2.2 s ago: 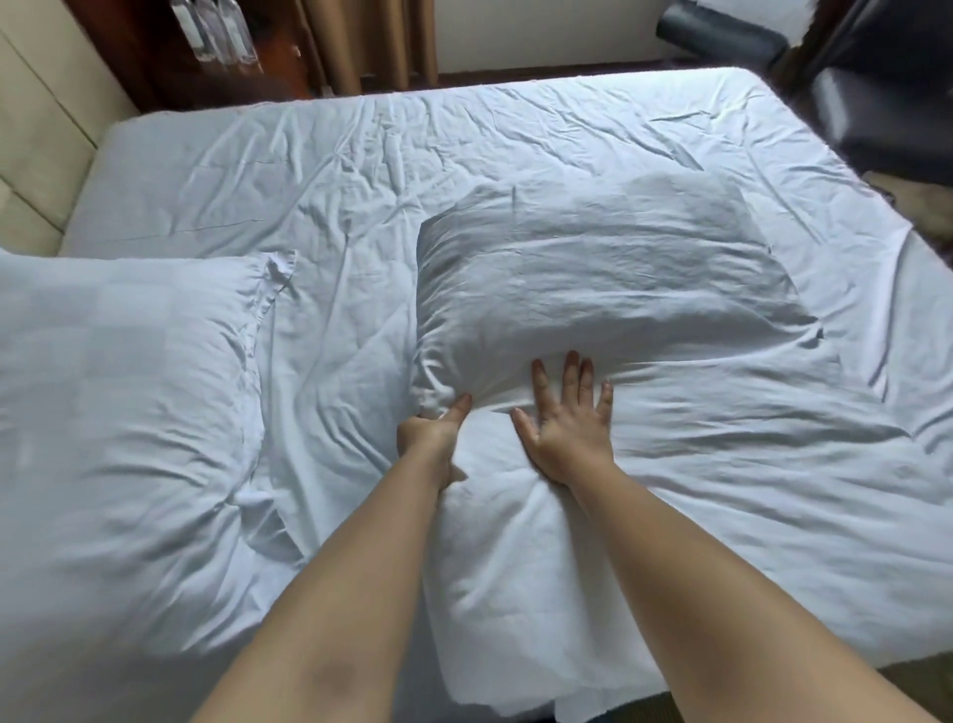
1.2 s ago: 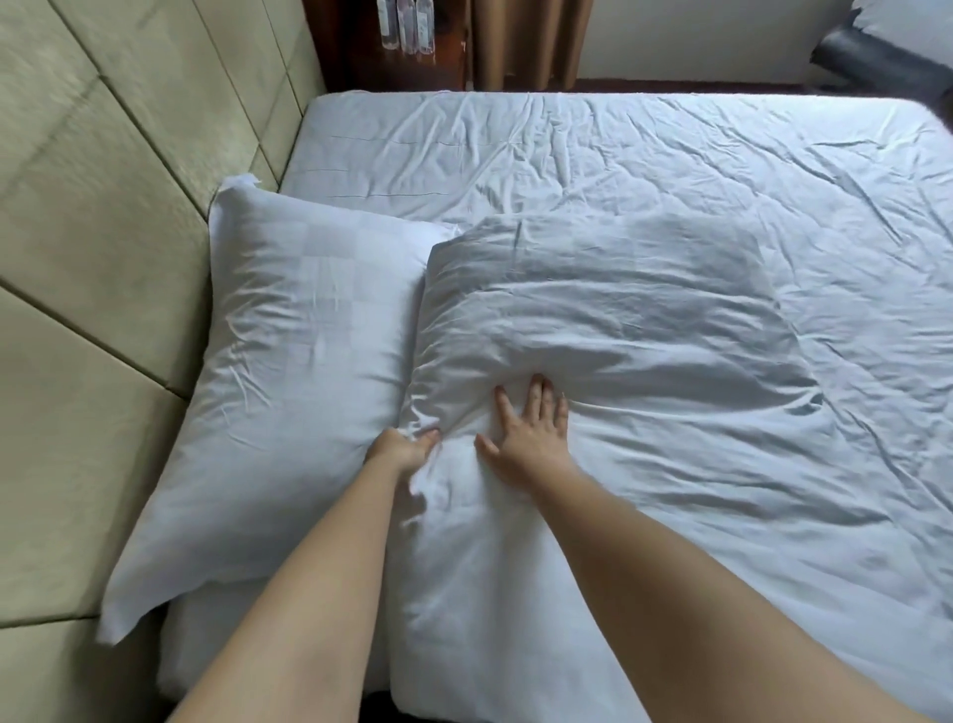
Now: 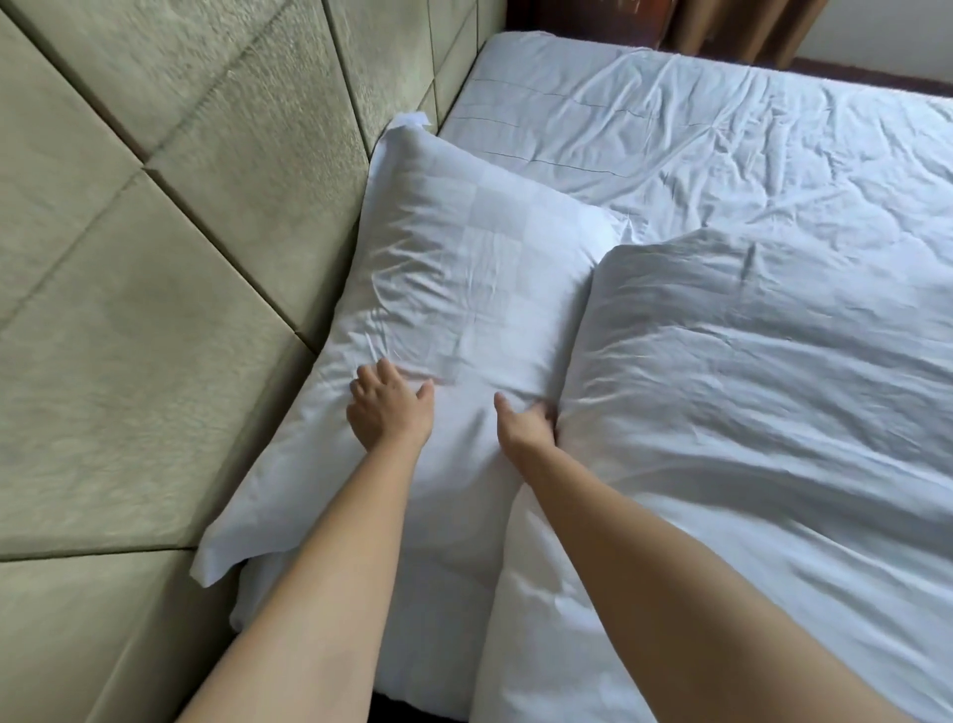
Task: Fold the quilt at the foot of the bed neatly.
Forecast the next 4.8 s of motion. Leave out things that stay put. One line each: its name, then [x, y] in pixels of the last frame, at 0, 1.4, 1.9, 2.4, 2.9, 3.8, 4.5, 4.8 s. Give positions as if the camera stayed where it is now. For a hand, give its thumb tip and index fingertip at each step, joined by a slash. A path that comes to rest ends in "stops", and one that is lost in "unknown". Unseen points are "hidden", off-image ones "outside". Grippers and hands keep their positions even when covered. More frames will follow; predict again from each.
white pillow: [432, 343] [406, 359] [613, 433] [772, 551] [785, 551] [726, 492] [812, 503] [882, 475]
left hand: [426, 378]/[382, 364] [316, 225]/[296, 253] [865, 527]/[697, 505] outside outside [842, 491]/[822, 431] [813, 379]/[781, 378] outside/[912, 313]
right hand: [498, 392]/[544, 402] [543, 219]/[537, 234] outside outside outside [918, 535]/[942, 473] outside outside

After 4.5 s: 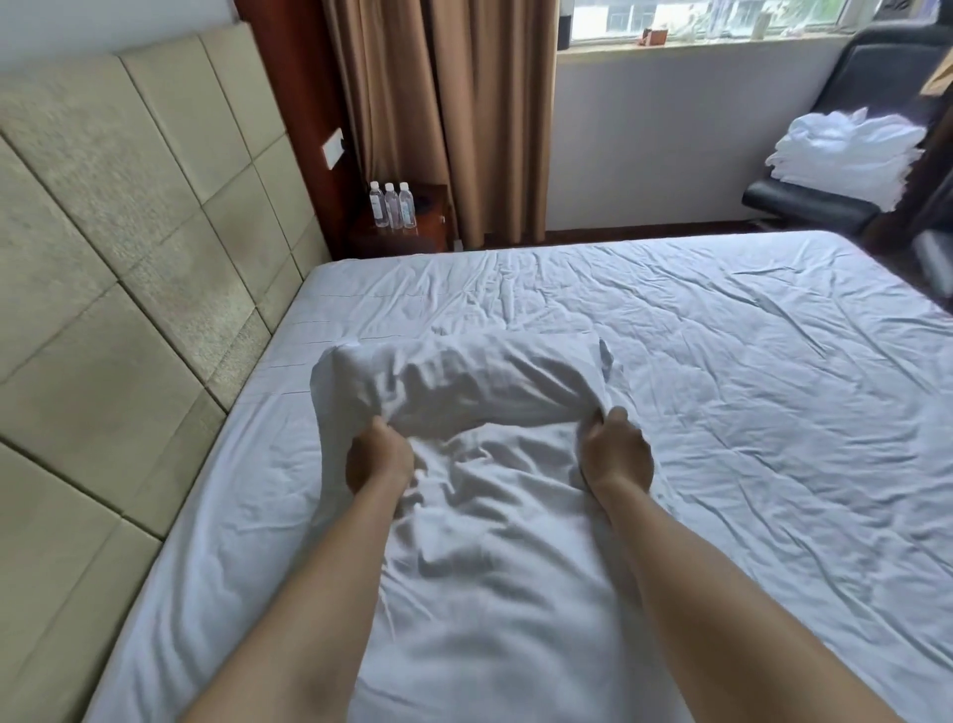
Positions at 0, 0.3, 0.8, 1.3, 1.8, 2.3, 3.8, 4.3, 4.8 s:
folded white quilt: [558, 427] [558, 427] [558, 427] [558, 427] [383, 578] [374, 579] [231, 518] [198, 502] [396, 480]
white pillow: [499, 514] [508, 482] [511, 549] [508, 566] [475, 487] [477, 473] [286, 428] [286, 428] [263, 459]
left hand: [379, 426]/[384, 432] [402, 374]/[397, 379] [457, 500]/[434, 462] [333, 535]/[315, 519] [310, 517]/[300, 509] [316, 554]/[298, 551] [126, 508]/[132, 503] [120, 506]/[125, 496] [65, 483]/[77, 492]
right hand: [604, 410]/[610, 422] [634, 379]/[646, 377] [537, 476]/[558, 431] [380, 528]/[385, 476] [315, 499]/[325, 470] [339, 512]/[316, 491] [125, 458]/[135, 454] [126, 427]/[132, 431] [121, 417]/[130, 410]

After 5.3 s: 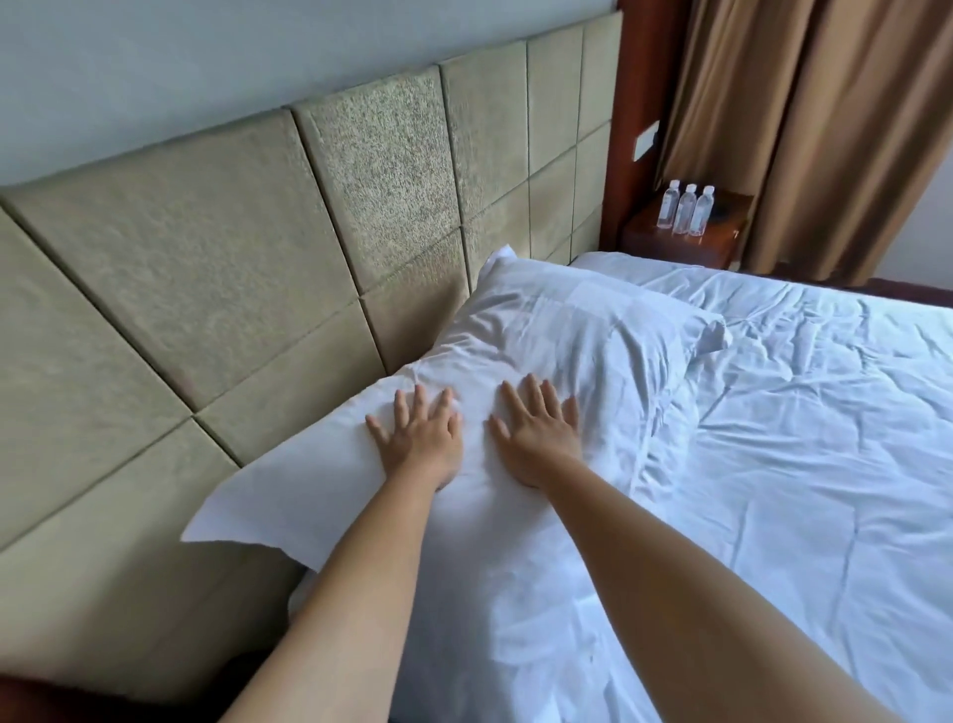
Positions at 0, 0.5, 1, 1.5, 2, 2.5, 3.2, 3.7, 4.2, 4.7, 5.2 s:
white pillow: [491, 417] [487, 424] [478, 416] [499, 437] [511, 444] [519, 444] [516, 441] [520, 437] [527, 438] [514, 428] [496, 427]
left hand: [452, 409]/[446, 385] [447, 434]/[436, 409] [448, 438]/[437, 410] [518, 600]/[442, 573] [509, 687]/[488, 717] [491, 692]/[472, 704] outside outside [619, 582]/[635, 597] [587, 535]/[583, 519] [644, 500]/[629, 506]
right hand: [491, 413]/[504, 377] [475, 435]/[491, 394] [481, 451]/[495, 412] [609, 526]/[610, 531] [607, 574]/[622, 586] outside [596, 541]/[593, 555] [610, 555]/[623, 570] [636, 521]/[626, 518] [641, 495]/[643, 492] [659, 431]/[660, 429]

